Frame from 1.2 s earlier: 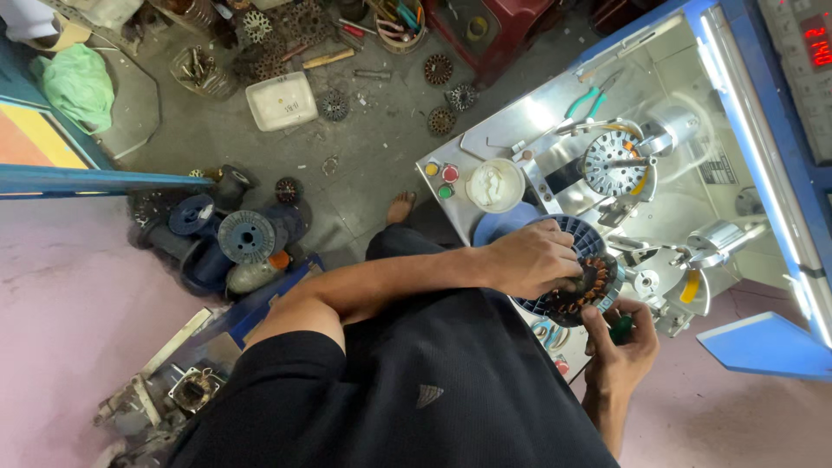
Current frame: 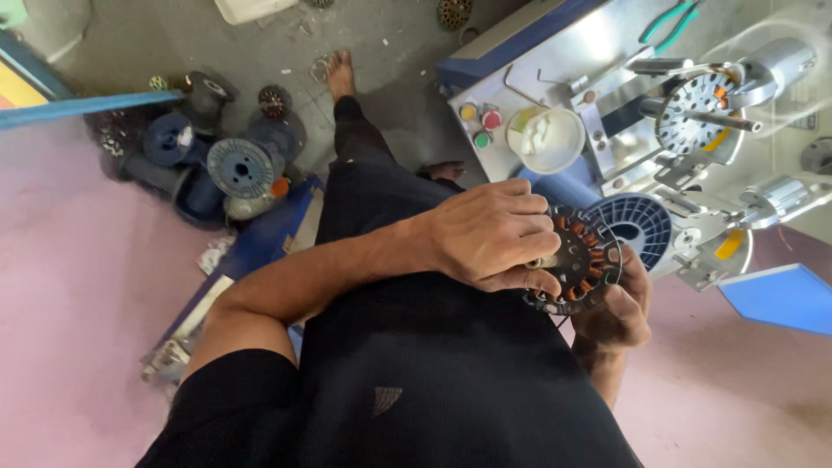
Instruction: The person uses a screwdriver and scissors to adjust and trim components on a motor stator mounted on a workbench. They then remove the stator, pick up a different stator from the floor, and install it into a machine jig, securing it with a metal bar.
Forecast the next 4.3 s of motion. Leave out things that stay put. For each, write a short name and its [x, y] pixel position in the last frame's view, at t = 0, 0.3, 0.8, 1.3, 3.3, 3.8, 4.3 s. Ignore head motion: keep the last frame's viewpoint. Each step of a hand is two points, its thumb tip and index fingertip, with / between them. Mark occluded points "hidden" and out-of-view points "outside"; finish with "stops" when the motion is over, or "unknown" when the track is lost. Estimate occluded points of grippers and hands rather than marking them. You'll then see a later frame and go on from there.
copper-wound stator with dark core: [572, 260] [469, 142] [372, 27] outside outside stops
copper-wound stator with long steel shaft: hidden hidden hidden hidden hidden outside [669, 102]
green-handled screwdriver: [556, 162] [512, 111] outside outside hidden [536, 52] [649, 154]
left hand: [552, 299]/[533, 254] [454, 128]/[428, 108] outside/[356, 1] outside unknown
right hand: [619, 287]/[601, 259] [503, 136]/[505, 133] outside [395, 4]/outside [445, 123]/[451, 104] [478, 101]/[493, 86] [557, 143]/[604, 156]

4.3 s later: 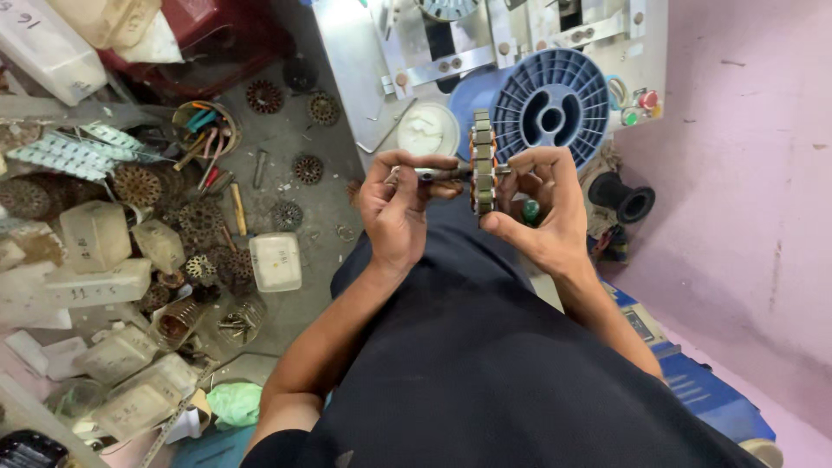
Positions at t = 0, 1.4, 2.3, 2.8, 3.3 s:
copper-wound stator with long steel shaft: [482, 169] [634, 115] stops
green-handled screwdriver: [529, 209] [657, 52] [638, 45] stops
silver slotted stator disc: [449, 7] outside outside stops
left hand: [402, 164]/[415, 153] [476, 70]/outside [459, 83]/[403, 27] [458, 103]/[436, 75] [447, 134]/[432, 128]
right hand: [481, 218]/[512, 156] [630, 58]/[655, 29] [643, 67]/[661, 43] [634, 91]/[650, 74] [577, 104]/[581, 76]

